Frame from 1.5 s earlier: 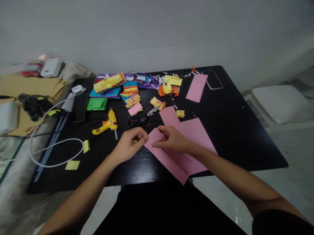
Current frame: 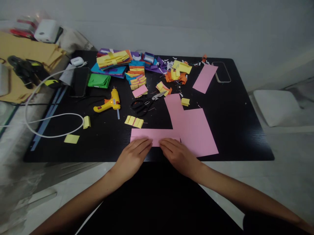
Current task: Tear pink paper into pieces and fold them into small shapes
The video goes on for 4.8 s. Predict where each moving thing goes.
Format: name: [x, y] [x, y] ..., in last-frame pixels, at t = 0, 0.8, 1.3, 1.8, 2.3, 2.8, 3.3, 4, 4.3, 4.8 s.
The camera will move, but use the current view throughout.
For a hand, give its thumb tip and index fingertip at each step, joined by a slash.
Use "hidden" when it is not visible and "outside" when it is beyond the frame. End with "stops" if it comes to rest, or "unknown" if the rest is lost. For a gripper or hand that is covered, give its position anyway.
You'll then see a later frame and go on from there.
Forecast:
left hand: [146, 151]/[154, 145] [147, 152]/[155, 147] [145, 154]/[156, 147] [147, 153]/[157, 144] [150, 152]/[151, 139] [148, 153]/[149, 139] [148, 153]/[148, 139] [145, 153]/[141, 137] stops
right hand: [166, 148]/[158, 146] [164, 153]/[159, 146] [164, 154]/[162, 145] [171, 154]/[172, 143] [173, 152]/[172, 143] [161, 151]/[161, 144] [157, 154]/[156, 142] [168, 151]/[165, 142] [162, 150]/[163, 141] [155, 151]/[155, 141]

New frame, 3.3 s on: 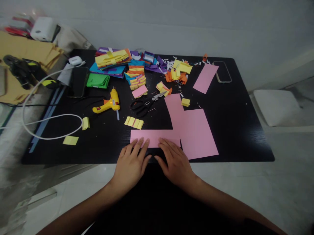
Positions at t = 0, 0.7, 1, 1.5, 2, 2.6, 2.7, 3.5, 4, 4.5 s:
left hand: [148, 154]/[148, 140] [145, 154]/[141, 138] stops
right hand: [158, 155]/[156, 143] [168, 152]/[166, 143] [163, 151]/[163, 142] [156, 152]/[155, 142] [166, 152]/[165, 140] [156, 153]/[155, 137] [161, 152]/[161, 137] [174, 149]/[173, 140] [164, 152]/[161, 143] [145, 155]/[142, 144]

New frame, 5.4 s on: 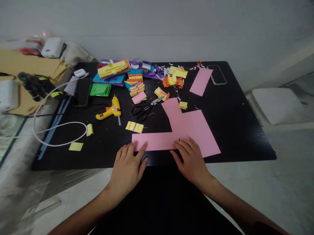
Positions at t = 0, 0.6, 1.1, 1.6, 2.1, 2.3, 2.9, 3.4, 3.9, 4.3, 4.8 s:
left hand: [144, 157]/[146, 142] [144, 156]/[146, 142] [144, 156]/[146, 142] [135, 154]/[135, 142] [136, 149]/[136, 143] [136, 149]/[137, 144] [144, 149]/[148, 147] [144, 148]/[148, 146] [144, 148]/[148, 146] [144, 148]/[148, 146] [144, 149]/[152, 143]
right hand: [173, 150]/[172, 144] [152, 152]/[147, 146] [172, 148]/[167, 144] [172, 147]/[168, 144] [167, 143]/[166, 146] [159, 146]/[158, 149] [158, 149]/[155, 148] [158, 148]/[155, 148] [158, 148]/[155, 148] [158, 149]/[154, 147] [158, 151]/[150, 147]

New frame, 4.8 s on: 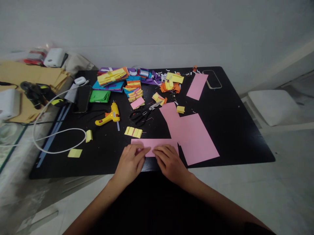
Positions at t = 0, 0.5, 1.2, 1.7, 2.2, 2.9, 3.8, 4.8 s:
folded pink paper strip: [154, 146] [154, 146] [154, 147] [154, 147] [152, 146] [153, 156] [147, 164] [137, 178]
left hand: [143, 154]/[151, 148] [143, 154]/[151, 148] [143, 154]/[151, 148] [134, 155]/[141, 149] [125, 146]/[126, 138] [156, 152]/[152, 156] [151, 156]/[160, 146] [149, 160]/[160, 156]
right hand: [157, 156]/[149, 152] [157, 155]/[150, 152] [158, 156]/[151, 152] [170, 157]/[163, 151] [170, 153]/[165, 153] [163, 141]/[163, 138] [159, 140]/[159, 129] [154, 161]/[157, 146]

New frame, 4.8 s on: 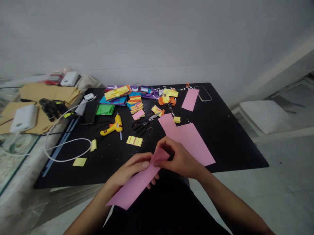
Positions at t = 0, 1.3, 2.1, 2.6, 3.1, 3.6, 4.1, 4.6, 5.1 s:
folded pink paper strip: [139, 181] [144, 166] [139, 176] [139, 178] [137, 181] [137, 180] [139, 180] stops
left hand: [149, 163]/[159, 161] [159, 168]/[153, 166] [155, 152]/[154, 156] [154, 154]/[154, 158] [155, 158]/[153, 162] [156, 161]/[154, 163] stops
right hand: [154, 165]/[156, 151] [159, 152]/[160, 149] [157, 159]/[156, 153] [157, 160]/[156, 155] [156, 163]/[155, 159] [158, 163]/[156, 162] [159, 164]/[157, 161] [159, 164]/[158, 161] [157, 163]/[158, 162]

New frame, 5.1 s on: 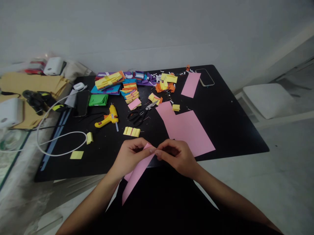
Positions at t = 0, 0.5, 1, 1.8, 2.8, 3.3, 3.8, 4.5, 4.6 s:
folded pink paper strip: [137, 172] [139, 172] [140, 172] [153, 147] [163, 155] [167, 158] [170, 164] stops
left hand: [155, 149]/[153, 153] [150, 142]/[149, 153] [151, 147]/[151, 152] [142, 152]/[139, 157] [147, 142]/[146, 146] [151, 145]/[150, 148] [150, 149]/[149, 142] [148, 150]/[150, 145] [148, 150]/[150, 146]
right hand: [154, 154]/[155, 153] [154, 152]/[157, 153] [158, 147]/[161, 150] [171, 129]/[173, 132] [151, 141]/[152, 142] [151, 138]/[149, 140] [150, 141]/[151, 143] [149, 144]/[150, 145] [149, 145]/[150, 146]

